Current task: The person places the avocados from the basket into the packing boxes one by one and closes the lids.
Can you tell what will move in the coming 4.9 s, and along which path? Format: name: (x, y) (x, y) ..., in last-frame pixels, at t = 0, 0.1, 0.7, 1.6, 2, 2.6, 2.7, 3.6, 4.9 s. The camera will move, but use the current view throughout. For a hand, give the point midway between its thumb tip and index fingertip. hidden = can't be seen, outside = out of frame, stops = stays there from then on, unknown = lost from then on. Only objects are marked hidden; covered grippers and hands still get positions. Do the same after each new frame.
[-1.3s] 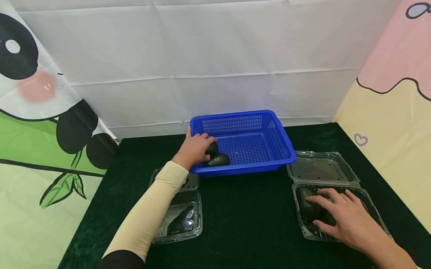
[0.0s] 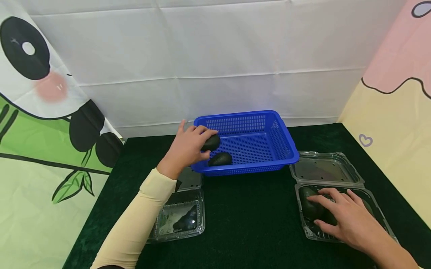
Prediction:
dark green avocado: (210, 142) (209, 142) (200, 147) (184, 162) (182, 174) (184, 188) (185, 189) (187, 199) (187, 205)
left hand: (208, 142) (207, 142) (197, 146) (182, 161) (180, 173) (183, 185) (184, 187) (188, 197) (187, 203)

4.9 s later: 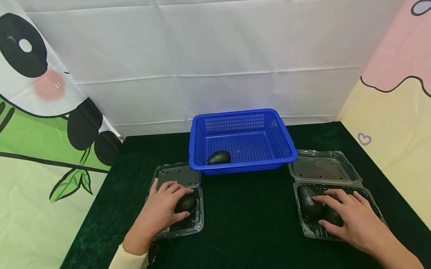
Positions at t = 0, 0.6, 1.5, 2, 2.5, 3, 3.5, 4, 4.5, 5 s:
left hand: (186, 201) (185, 201) (189, 188) (192, 166) (203, 156) (211, 146) (218, 142) (225, 147) (223, 152) (221, 153)

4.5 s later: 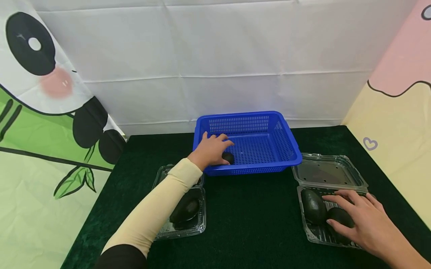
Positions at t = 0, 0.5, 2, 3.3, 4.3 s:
dark green avocado: (226, 158) (226, 158) (225, 156) (213, 152) (183, 168)
left hand: (227, 153) (224, 155) (222, 156) (211, 153) (181, 169)
right hand: (317, 210) (318, 210) (318, 209) (306, 164) (301, 157)

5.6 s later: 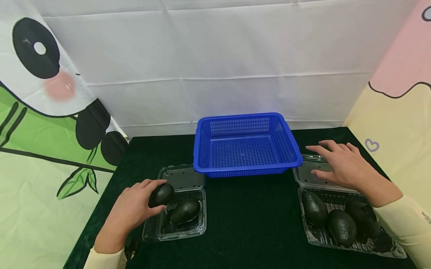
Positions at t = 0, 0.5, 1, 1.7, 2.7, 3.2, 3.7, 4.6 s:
dark green avocado: (162, 195) (162, 201) (165, 204) (168, 208) (166, 214) (167, 221) stops
left hand: (161, 194) (162, 199) (166, 203) (167, 204) (167, 202) (177, 192) (194, 176) (218, 164)
right hand: (303, 160) (302, 161) (303, 163) (302, 163) (304, 163) (311, 163) (319, 163) (345, 165)

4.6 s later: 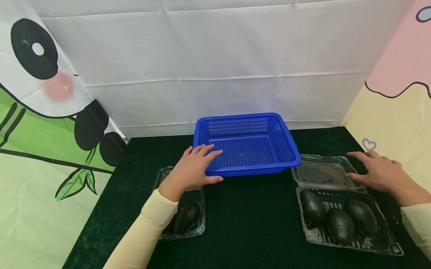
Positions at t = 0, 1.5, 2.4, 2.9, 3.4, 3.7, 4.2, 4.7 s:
right hand: (342, 164) (339, 166) (349, 163) (355, 161) (365, 154) (368, 153) (379, 153) (384, 157)

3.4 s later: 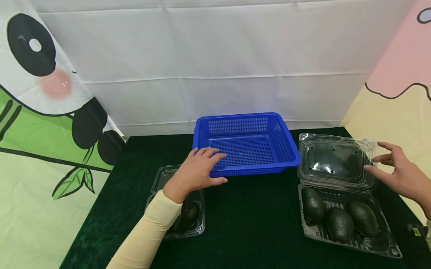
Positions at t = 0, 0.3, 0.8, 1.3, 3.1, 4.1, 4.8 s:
large clear plastic clamshell box: (341, 194) (341, 194) (343, 195) (345, 197) (348, 217) stops
right hand: (365, 154) (368, 153) (380, 154) (385, 157) (406, 196) (392, 216) (389, 227)

